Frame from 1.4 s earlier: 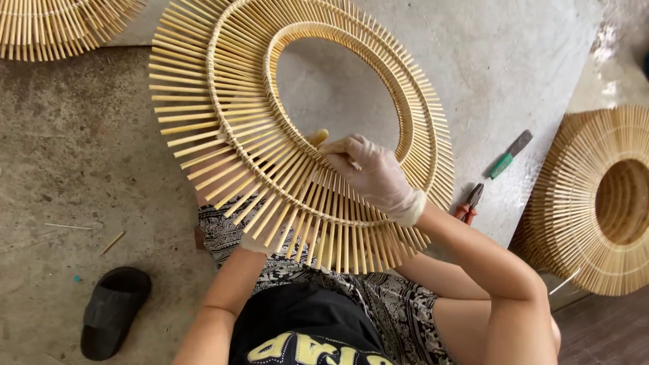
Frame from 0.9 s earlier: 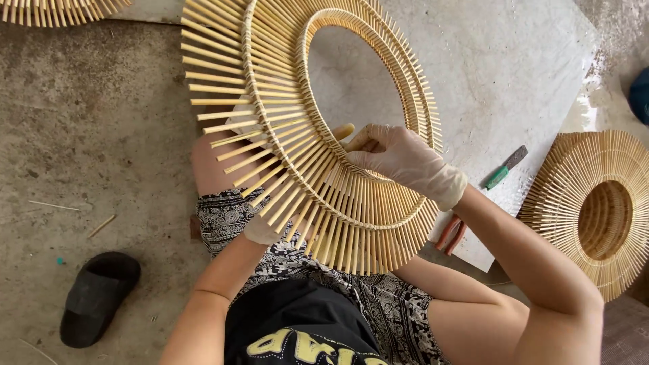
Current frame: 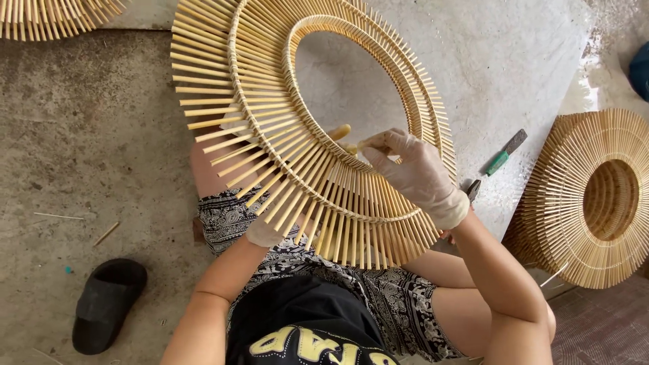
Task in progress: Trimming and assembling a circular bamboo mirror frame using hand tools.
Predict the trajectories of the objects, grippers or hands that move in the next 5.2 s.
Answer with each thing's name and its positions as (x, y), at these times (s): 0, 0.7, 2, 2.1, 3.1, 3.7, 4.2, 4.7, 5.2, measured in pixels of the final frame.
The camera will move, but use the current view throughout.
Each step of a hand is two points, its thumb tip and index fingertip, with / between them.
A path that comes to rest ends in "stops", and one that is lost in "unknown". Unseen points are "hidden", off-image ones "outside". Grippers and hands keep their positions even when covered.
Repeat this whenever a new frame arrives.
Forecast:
circular bamboo spoke mirror frame: (340, 103) (341, 112) (367, 96) (365, 99) (439, 91) (541, 74) (448, 75) (390, 89) (383, 90)
left hand: (221, 208)/(226, 197) (231, 178)/(236, 171) (366, 138)/(372, 121) (365, 140)/(370, 123) (392, 185)/(417, 125) (536, 150)/(508, 81) outside (209, 36)/(237, 42) (215, 41)/(236, 50)
right hand: (364, 157)/(363, 147) (350, 166)/(365, 166) (340, 225)/(334, 226) (338, 227)/(328, 234) (392, 242)/(364, 224) (460, 188)/(434, 171) (508, 200)/(474, 182) (503, 173)/(474, 160) (497, 160)/(470, 154)

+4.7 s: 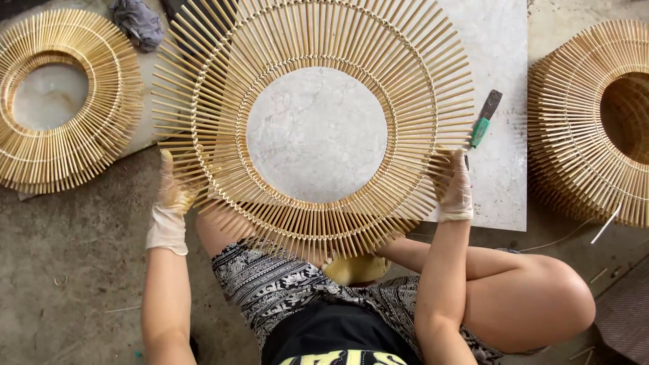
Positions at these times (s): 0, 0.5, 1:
left hand: (162, 156)/(195, 147) (168, 157)/(199, 152) (173, 137)/(198, 137)
right hand: (463, 154)/(441, 151) (447, 145)/(430, 148) (460, 134)/(443, 138)

